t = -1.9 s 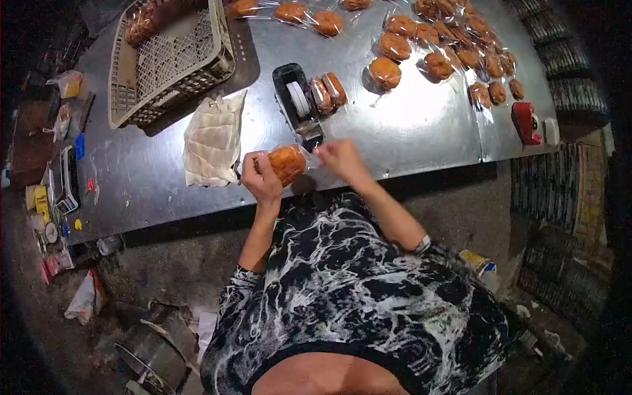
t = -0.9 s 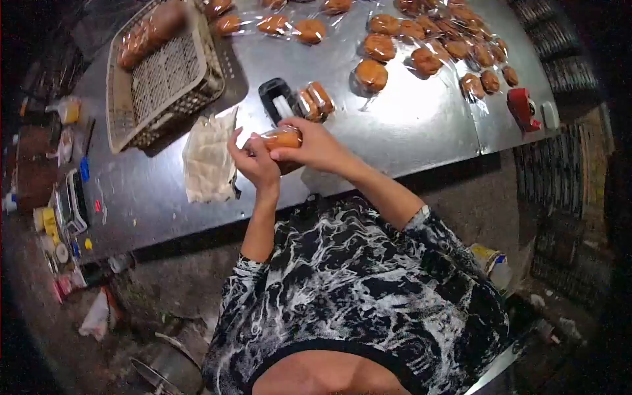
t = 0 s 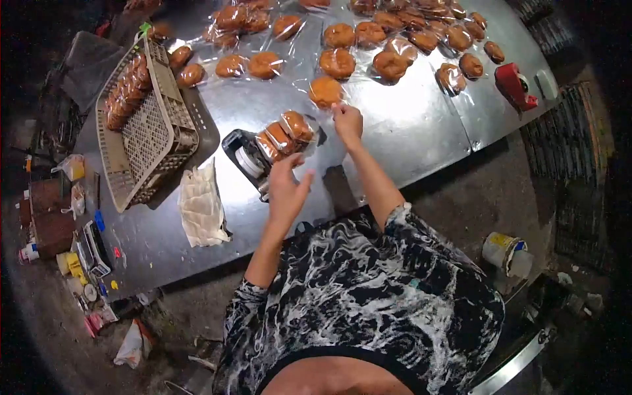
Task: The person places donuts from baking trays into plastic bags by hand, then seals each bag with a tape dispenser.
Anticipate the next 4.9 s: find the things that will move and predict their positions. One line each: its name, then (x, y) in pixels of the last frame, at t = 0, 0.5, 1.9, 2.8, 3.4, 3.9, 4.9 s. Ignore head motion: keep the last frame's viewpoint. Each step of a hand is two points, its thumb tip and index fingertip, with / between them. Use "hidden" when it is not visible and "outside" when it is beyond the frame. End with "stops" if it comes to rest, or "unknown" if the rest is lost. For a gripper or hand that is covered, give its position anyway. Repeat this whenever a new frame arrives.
bagged donut: (326, 93) (301, 146) (297, 197) (288, 214) (289, 219) (286, 224) (249, 179)
left hand: (304, 166)/(290, 149) (299, 154)/(283, 122) (284, 183)/(283, 180) (273, 184)/(282, 184) (273, 202)/(267, 200) (283, 213)/(290, 212) (233, 179)/(238, 175)
right hand: (332, 103)/(338, 108) (319, 147)/(330, 111) (302, 177)/(298, 167) (285, 182)/(282, 180) (278, 198)/(273, 190) (292, 226)/(289, 206) (274, 172)/(272, 170)

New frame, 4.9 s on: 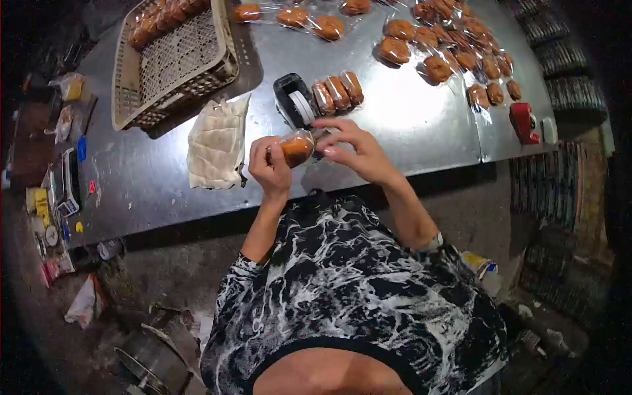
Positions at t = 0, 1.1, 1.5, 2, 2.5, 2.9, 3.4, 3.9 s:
bagged donut: (295, 149) (386, 72) (367, 88) stops
bagged donut: (394, 51) (394, 51) (397, 42) (304, 66) (333, 163) (316, 178) (321, 184) (309, 213)
left hand: (273, 143)/(276, 140) (280, 123)/(255, 106) (242, 109)/(248, 101) (321, 87)/(295, 57) (325, 157)/(315, 147) (308, 154)/(305, 150) (309, 166)/(296, 154) (308, 198)/(312, 204)
right hand: (327, 151)/(322, 147) (369, 74)/(374, 71) (395, 40)/(403, 49) (361, 71)/(376, 44) (350, 138)/(334, 133) (321, 156)/(316, 148) (322, 153)/(322, 148) (314, 211)/(317, 198)

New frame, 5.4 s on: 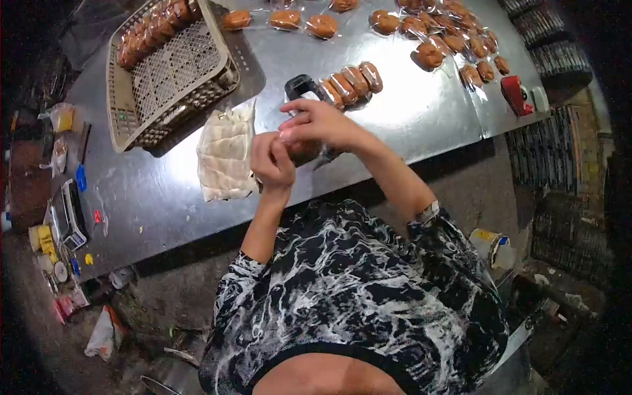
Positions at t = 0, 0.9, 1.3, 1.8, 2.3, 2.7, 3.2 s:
bagged donut: (301, 149) hidden hidden (346, 105) hidden hidden hidden
bagged donut: (429, 55) (429, 49) (400, 73) (313, 164) (306, 182) (306, 182) (297, 188)
left hand: (280, 140)/(280, 136) (219, 149)/(215, 140) (330, 128)/(287, 90) (308, 164)/(298, 154) (289, 180)/(285, 177) (295, 195)/(285, 192) (247, 192)/(259, 180)
right hand: (288, 144)/(284, 120) (428, 45)/(449, 32) (405, 79)/(423, 58) (318, 157)/(311, 141) (299, 184)/(290, 158) (314, 168)/(295, 166) (289, 177)/(286, 177)

